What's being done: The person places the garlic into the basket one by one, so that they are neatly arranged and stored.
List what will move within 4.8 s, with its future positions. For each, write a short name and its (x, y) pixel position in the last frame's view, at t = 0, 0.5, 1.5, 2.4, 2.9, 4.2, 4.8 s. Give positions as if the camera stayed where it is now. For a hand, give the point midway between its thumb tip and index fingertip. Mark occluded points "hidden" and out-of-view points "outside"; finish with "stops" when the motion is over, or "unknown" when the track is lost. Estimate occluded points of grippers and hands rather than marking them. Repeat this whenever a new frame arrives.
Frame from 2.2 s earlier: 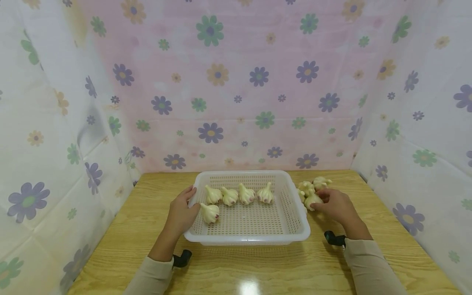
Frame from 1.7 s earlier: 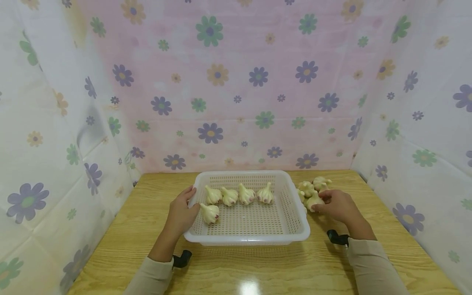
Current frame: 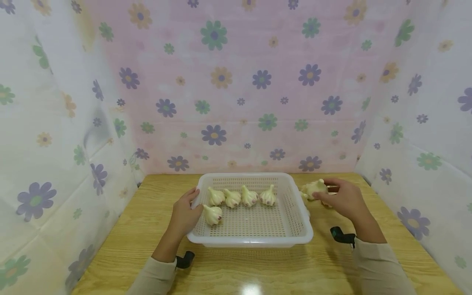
white garlic bulb: (316, 189) (309, 183) (281, 181) (259, 190) (249, 198) (236, 213) (231, 213)
right hand: (322, 188) (313, 181) (285, 181) (261, 190) (252, 197) (239, 209) (236, 211)

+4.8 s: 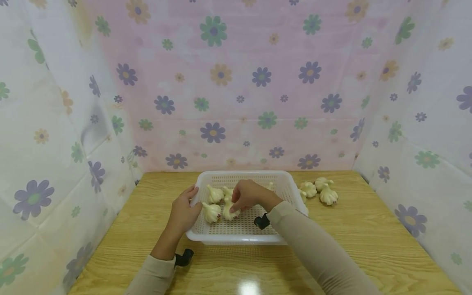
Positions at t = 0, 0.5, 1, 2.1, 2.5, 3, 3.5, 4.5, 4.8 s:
right hand: (236, 209) (234, 208) (234, 207) (250, 185) (263, 183) (288, 180) (312, 177) (316, 199) (314, 203)

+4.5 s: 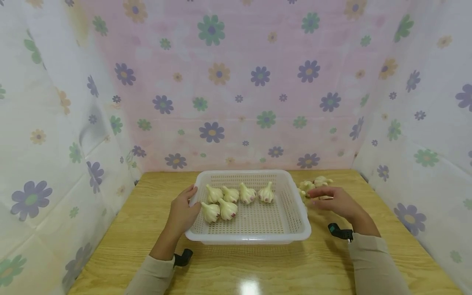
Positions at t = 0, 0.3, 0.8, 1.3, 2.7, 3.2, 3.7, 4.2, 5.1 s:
white garlic bulb: hidden hidden (305, 209) (306, 208) (311, 208) (312, 206) (312, 198) (309, 190) (284, 180)
right hand: (315, 198) (313, 202) (308, 205) (304, 207) (311, 207) (313, 203) (318, 194) (319, 186) (288, 175)

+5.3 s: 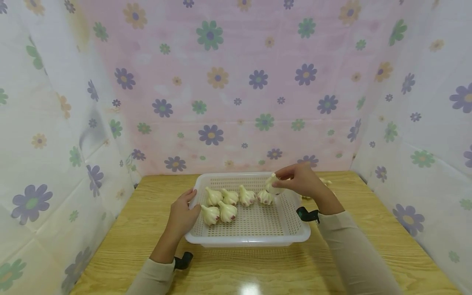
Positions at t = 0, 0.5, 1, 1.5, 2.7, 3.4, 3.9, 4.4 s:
white garlic bulb: (274, 184) (264, 193) (255, 203) (251, 211) stops
right hand: (278, 181) (266, 188) (257, 201) (253, 208) (247, 207) (247, 207) (250, 205) (257, 198)

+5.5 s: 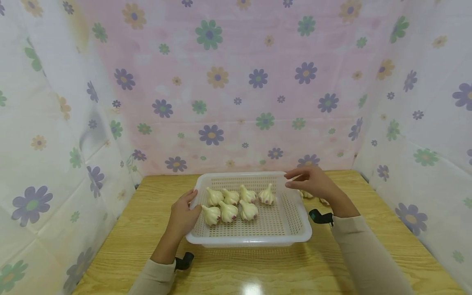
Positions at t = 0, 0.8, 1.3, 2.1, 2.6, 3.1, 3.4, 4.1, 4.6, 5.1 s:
white garlic bulb: (300, 196) (300, 196) (300, 196) (301, 196) (303, 196) (304, 197) (305, 195) (305, 188) (306, 187) (303, 185)
right hand: (291, 182) (306, 184) (303, 187) (297, 195) (300, 195) (305, 194) (306, 190) (314, 178) stops

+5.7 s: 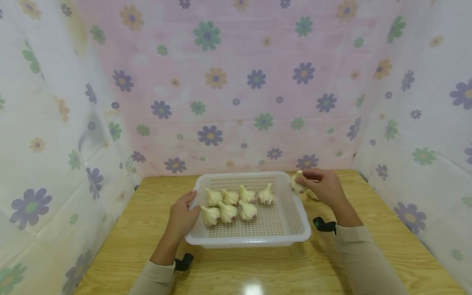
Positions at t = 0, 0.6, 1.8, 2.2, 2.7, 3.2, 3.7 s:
white garlic bulb: (298, 183) (289, 181) (268, 196) (266, 203) (266, 207) stops
right hand: (304, 177) (292, 174) (270, 190) (268, 195) (269, 201) (270, 205) (271, 205)

